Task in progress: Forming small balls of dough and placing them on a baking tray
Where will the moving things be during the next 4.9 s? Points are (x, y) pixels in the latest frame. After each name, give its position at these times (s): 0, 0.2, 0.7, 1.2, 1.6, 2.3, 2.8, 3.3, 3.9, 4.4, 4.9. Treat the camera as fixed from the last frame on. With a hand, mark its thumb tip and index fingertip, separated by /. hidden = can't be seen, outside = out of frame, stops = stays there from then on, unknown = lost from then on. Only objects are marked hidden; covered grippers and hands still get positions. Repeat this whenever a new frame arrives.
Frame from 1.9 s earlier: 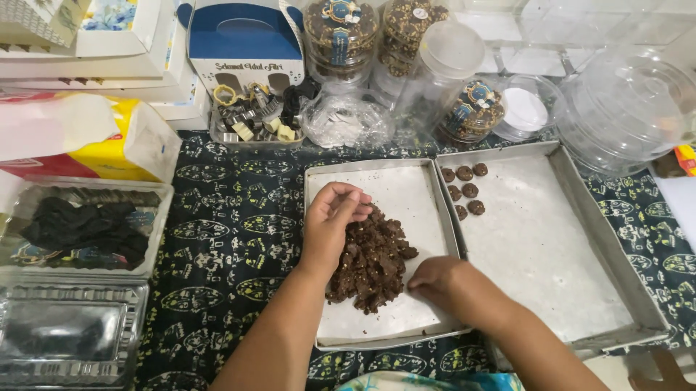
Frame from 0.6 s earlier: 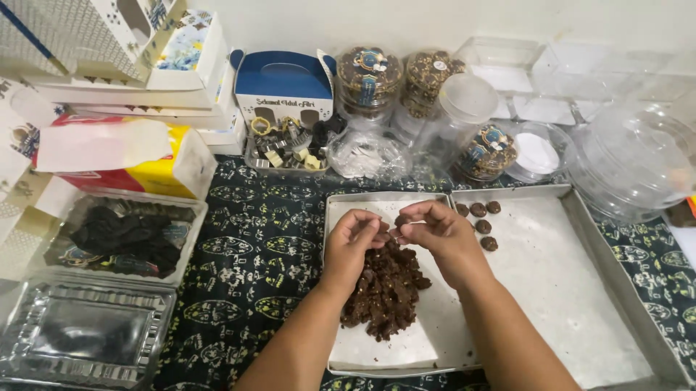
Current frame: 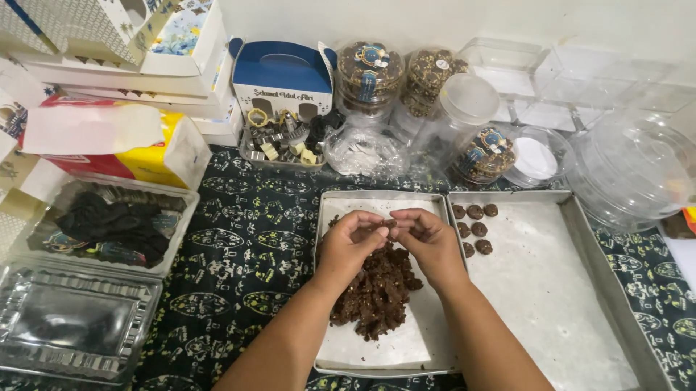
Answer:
right hand: (389, 232)/(393, 213) (390, 234)/(393, 216) (392, 232)/(394, 217) (394, 231)/(393, 216) (390, 236)/(393, 221) (393, 232)/(397, 219) (398, 229)/(394, 216) (393, 233)/(394, 221) (404, 226)/(402, 215) (391, 232)/(395, 219) (392, 233)/(396, 223)

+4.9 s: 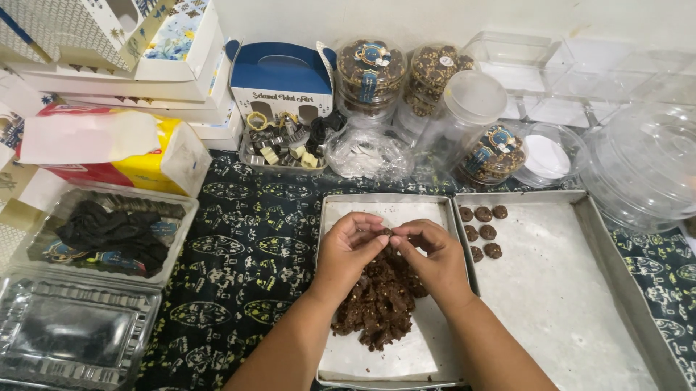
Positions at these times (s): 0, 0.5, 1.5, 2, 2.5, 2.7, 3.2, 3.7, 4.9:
left hand: (388, 239)/(379, 220) (389, 241)/(382, 223) (379, 234)/(378, 217) (374, 236)/(371, 217) (378, 237)/(372, 215) (380, 239)/(373, 217) (376, 231)/(371, 217) (383, 232)/(379, 219) (382, 232)/(385, 223)
right hand: (392, 239)/(396, 229) (391, 241)/(396, 234) (392, 240)/(396, 234) (396, 244)/(386, 240) (405, 234)/(398, 226) (398, 235)/(395, 226) (387, 244)/(392, 228) (392, 240)/(398, 222) (397, 235)/(393, 227)

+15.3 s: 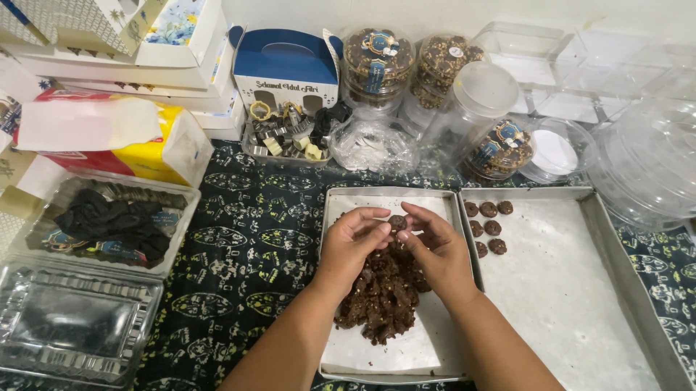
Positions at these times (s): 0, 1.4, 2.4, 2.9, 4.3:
small chocolate dough ball: (397, 224) (393, 225) (394, 227) (396, 224) (441, 201)
right hand: (401, 234)/(406, 205) (395, 236)/(397, 212) (392, 239)/(397, 217) (398, 234)/(402, 208) (452, 202)/(448, 186)

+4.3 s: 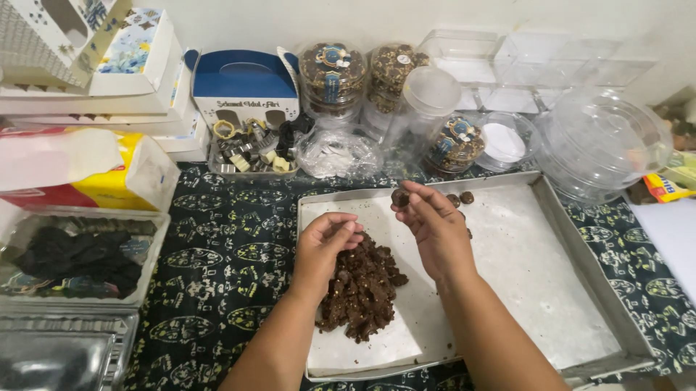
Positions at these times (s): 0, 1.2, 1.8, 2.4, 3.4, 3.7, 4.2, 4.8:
small chocolate dough ball: (400, 199) (480, 201) stops
left hand: (352, 224)/(353, 218) (349, 227)/(353, 221) (346, 223)/(346, 215) (354, 232)/(355, 218) (366, 236)/(362, 226) (363, 236)/(359, 230) (364, 235)/(360, 221) (367, 239)/(364, 228)
right hand: (411, 199)/(407, 185) (486, 200)/(490, 196) (391, 223)/(385, 216) (378, 228)/(376, 213) (373, 230)/(372, 217) (364, 246)/(365, 220) (370, 238)/(371, 220) (367, 238)/(370, 222)

